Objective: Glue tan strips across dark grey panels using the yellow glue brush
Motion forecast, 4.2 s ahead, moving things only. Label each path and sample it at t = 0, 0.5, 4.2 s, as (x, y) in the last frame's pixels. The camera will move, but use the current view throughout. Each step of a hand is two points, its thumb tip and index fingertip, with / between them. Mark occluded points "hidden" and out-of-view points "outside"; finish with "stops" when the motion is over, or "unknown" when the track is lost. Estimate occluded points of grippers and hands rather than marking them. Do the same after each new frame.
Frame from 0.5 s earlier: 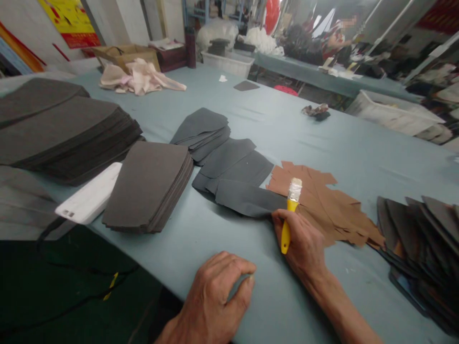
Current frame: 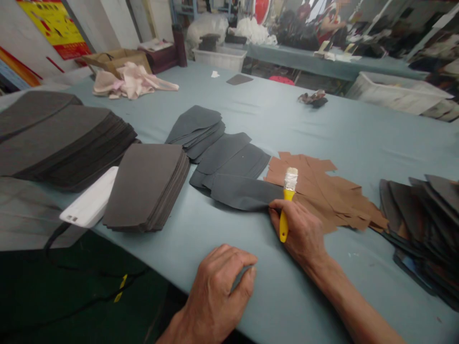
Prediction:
yellow glue brush: (287, 204) (289, 211) (273, 265)
dark green-grey fabric panel: (245, 193) (248, 197) (256, 269)
stiff grey panel: (142, 184) (142, 184) (146, 174)
left hand: (249, 266)/(258, 267) (249, 267)/(258, 270) (131, 207)/(138, 197)
right hand: (272, 209)/(271, 208) (276, 216)/(273, 218) (255, 275)/(254, 264)

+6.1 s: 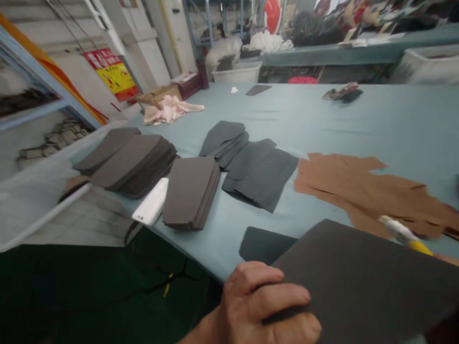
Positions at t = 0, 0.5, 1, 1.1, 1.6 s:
yellow glue brush: hidden hidden (384, 256) (393, 262) (403, 267)
stiff grey panel: (355, 287) (311, 261) (290, 246) (291, 246) (303, 247)
left hand: (300, 335)/(310, 326) (295, 330)/(296, 316) (254, 275)/(227, 232) (252, 275)/(229, 234) (257, 275)/(233, 234)

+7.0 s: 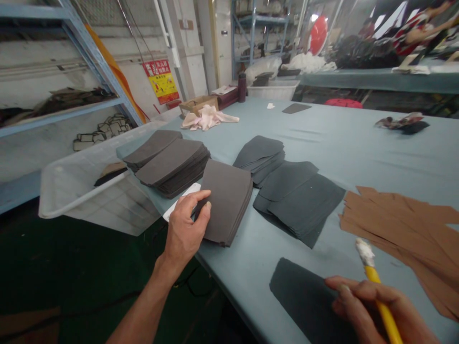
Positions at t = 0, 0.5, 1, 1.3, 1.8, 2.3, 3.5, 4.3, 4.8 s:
yellow glue brush: hidden hidden (345, 278) (322, 269) (286, 251) (283, 222) (270, 269) (280, 207) (273, 198)
left hand: (207, 203)/(210, 193) (213, 209)/(209, 193) (215, 210)/(210, 195) (215, 214)/(218, 198) (216, 215)/(230, 205) (217, 213)/(226, 202) stops

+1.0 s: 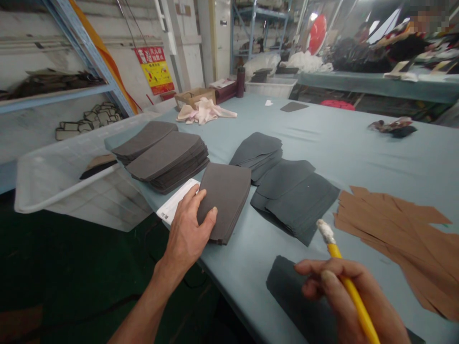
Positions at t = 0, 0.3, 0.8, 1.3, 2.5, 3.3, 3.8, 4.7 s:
yellow glue brush: (344, 277) (324, 268) (285, 250) (283, 221) (269, 269) (280, 205) (274, 196) (273, 191)
left hand: (212, 208)/(207, 191) (213, 211)/(216, 195) (213, 213)/(227, 202) (214, 211)/(224, 199) stops
right hand: (324, 267)/(319, 277) (340, 253)/(303, 254) (293, 230)/(275, 240) (285, 202)/(277, 214) (264, 242)/(255, 265) (281, 187)/(273, 203) (273, 180)/(271, 194) (277, 173)/(274, 186)

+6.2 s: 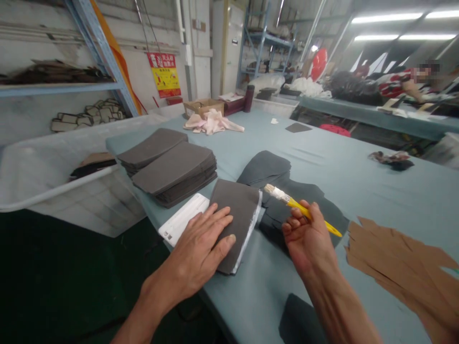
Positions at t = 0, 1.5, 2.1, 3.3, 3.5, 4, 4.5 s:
yellow glue brush: (301, 209) (261, 230) (247, 230) (229, 235) (231, 227) (235, 211) (237, 196)
left hand: (230, 237)/(233, 220) (290, 302)/(265, 240) (273, 271)/(261, 227) (276, 263)/(269, 230) (273, 266)/(261, 228) (276, 270)/(253, 224) (277, 272)/(254, 226)
right hand: (311, 199)/(302, 204) (252, 214)/(257, 234) (232, 211)/(242, 241) (215, 217)/(231, 246) (217, 210)/(231, 235) (224, 197)/(233, 213) (231, 183)/(232, 197)

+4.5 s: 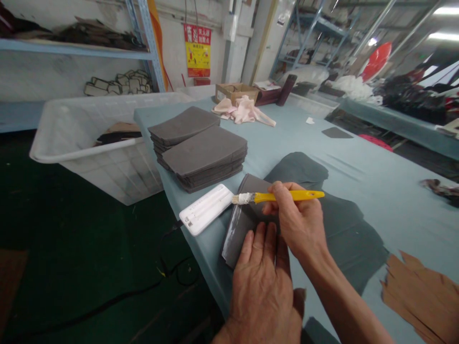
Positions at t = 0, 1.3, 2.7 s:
yellow glue brush: (277, 197) (386, 225) outside
stiff grey panel: (252, 216) (252, 216) (266, 220)
left hand: (303, 290)/(284, 233) (294, 280)/(282, 233) (254, 271)/(258, 244)
right hand: (274, 180)/(268, 196) (400, 205)/(366, 210) outside

